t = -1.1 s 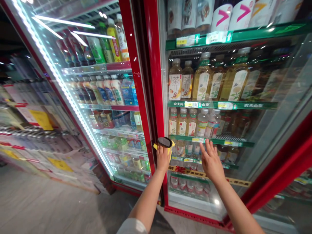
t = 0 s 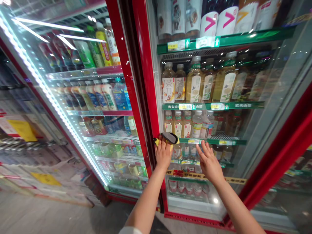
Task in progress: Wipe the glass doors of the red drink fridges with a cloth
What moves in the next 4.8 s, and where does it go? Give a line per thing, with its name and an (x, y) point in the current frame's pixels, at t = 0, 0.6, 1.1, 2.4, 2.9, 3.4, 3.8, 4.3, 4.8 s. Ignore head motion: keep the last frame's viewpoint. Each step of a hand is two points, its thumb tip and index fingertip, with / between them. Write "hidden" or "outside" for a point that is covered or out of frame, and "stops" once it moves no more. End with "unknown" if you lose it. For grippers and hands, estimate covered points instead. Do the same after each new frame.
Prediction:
yellow and grey cleaning cloth: (167, 140) (167, 136) (179, 134) (213, 141) (222, 141) (230, 144) (229, 139) (236, 144) (240, 141)
left hand: (170, 146)/(170, 139) (173, 143)/(172, 137) (185, 142)/(184, 135) (218, 147)/(220, 146) (228, 147)/(230, 145) (235, 149)/(237, 148) (236, 146)/(236, 144) (242, 149)/(244, 148) (245, 146)/(248, 145)
right hand: (204, 158)/(198, 146) (209, 158)/(202, 145) (219, 156)/(214, 143) (253, 157)/(257, 143) (272, 160)/(277, 145) (282, 163)/(285, 147) (286, 166)/(287, 147) (284, 167)/(286, 145) (285, 167)/(288, 144)

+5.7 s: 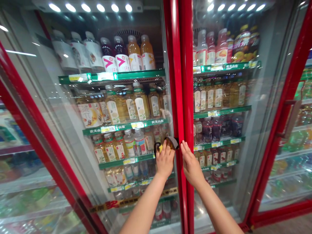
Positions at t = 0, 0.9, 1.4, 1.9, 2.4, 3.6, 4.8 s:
yellow and grey cleaning cloth: (166, 145) (148, 145) (137, 149) (131, 151) (124, 156) (87, 155) (67, 168)
left hand: (171, 151)/(173, 147) (156, 151)/(156, 146) (144, 156)/(144, 151) (137, 158)/(137, 153) (127, 161)/(128, 157) (90, 167)/(92, 161) (73, 171)/(73, 161)
right hand: (187, 160)/(181, 144) (182, 161)/(176, 146) (170, 156)/(162, 145) (160, 156)/(155, 142) (152, 158)/(147, 145) (111, 168)/(96, 156) (112, 168)/(97, 158)

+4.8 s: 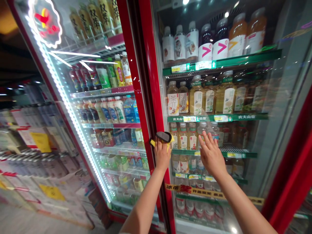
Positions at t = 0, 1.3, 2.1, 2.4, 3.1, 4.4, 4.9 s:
yellow and grey cleaning cloth: (162, 140) (177, 121) (181, 116) (186, 125) (208, 117) (245, 113) (259, 119)
left hand: (167, 144)/(166, 135) (180, 130)/(180, 126) (188, 126)/(187, 120) (192, 132)/(193, 127) (214, 127)/(213, 123) (254, 125)/(251, 121) (268, 131)/(267, 127)
right hand: (203, 148)/(200, 136) (205, 149)/(200, 136) (223, 143)/(223, 130) (232, 144)/(233, 131) (255, 147)/(259, 132) (300, 154)/(308, 137) (310, 155)/outside

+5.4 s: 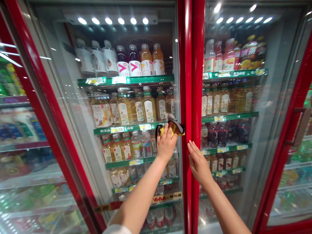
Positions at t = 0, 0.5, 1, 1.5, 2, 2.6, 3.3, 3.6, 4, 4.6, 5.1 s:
yellow and grey cleaning cloth: (170, 129) (171, 131) (167, 132) (156, 132) (134, 128) (105, 138) (98, 139) (89, 149) (73, 147) (80, 142) (80, 144)
left hand: (176, 138)/(177, 137) (175, 135)/(176, 134) (170, 138)/(172, 137) (158, 139)/(160, 137) (138, 137)/(139, 133) (116, 145)/(117, 139) (102, 148)/(105, 145) (92, 154)/(95, 151) (79, 150)/(82, 145) (78, 152)/(88, 141) (40, 173)/(60, 148)
right hand: (191, 156)/(188, 143) (190, 145)/(186, 132) (186, 146)/(183, 132) (176, 150)/(171, 136) (162, 152)/(155, 139) (145, 156)/(137, 144) (127, 160)/(114, 150) (121, 163)/(108, 153) (113, 165)/(100, 155) (83, 168)/(62, 158) (79, 155)/(68, 143)

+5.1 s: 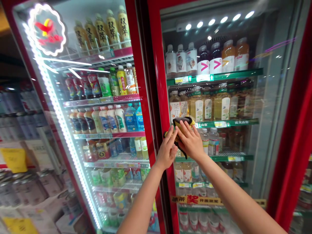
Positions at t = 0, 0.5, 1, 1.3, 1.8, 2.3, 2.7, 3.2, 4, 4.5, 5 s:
yellow and grey cleaning cloth: (182, 128) (175, 130) (171, 122) (171, 122) (178, 121) (186, 119) (194, 119) (214, 114) (241, 109) (270, 106) (271, 105)
left hand: (177, 146)/(177, 129) (170, 152)/(165, 137) (172, 151)/(165, 137) (171, 148)/(165, 134) (170, 148)/(168, 134) (175, 150)/(175, 135) (182, 150)/(181, 135) (199, 147)/(199, 131) (215, 142)/(219, 125) (227, 138)/(234, 121) (241, 135)/(248, 119)
right hand: (179, 138)/(175, 126) (173, 139)/(169, 127) (169, 133)/(162, 129) (169, 131)/(161, 129) (176, 130)/(170, 126) (183, 128)/(178, 125) (194, 127)/(187, 124) (211, 126)/(205, 119) (236, 119)/(232, 110) (259, 116)/(256, 105) (260, 117)/(256, 107)

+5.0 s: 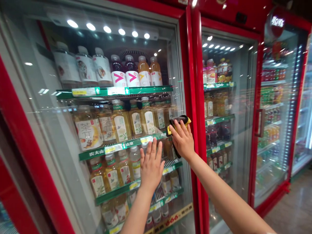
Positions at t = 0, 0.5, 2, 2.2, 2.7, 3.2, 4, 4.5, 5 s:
yellow and grey cleaning cloth: (178, 125) (181, 119) (157, 133) (157, 122) (141, 125) (127, 133) (101, 138) (75, 144) (37, 139)
left hand: (161, 159)/(161, 143) (163, 152)/(162, 136) (135, 164)/(128, 148) (130, 169)/(121, 151) (119, 177)/(110, 158) (109, 184)/(100, 164) (81, 201)/(74, 179) (73, 211)/(73, 191) (74, 212)/(68, 190)
right hand: (174, 137)/(169, 128) (177, 128)/(174, 117) (155, 140)/(148, 130) (150, 133)/(147, 121) (136, 137)/(131, 125) (119, 147)/(114, 135) (95, 151)/(81, 142) (73, 158)/(55, 151) (32, 158)/(12, 155)

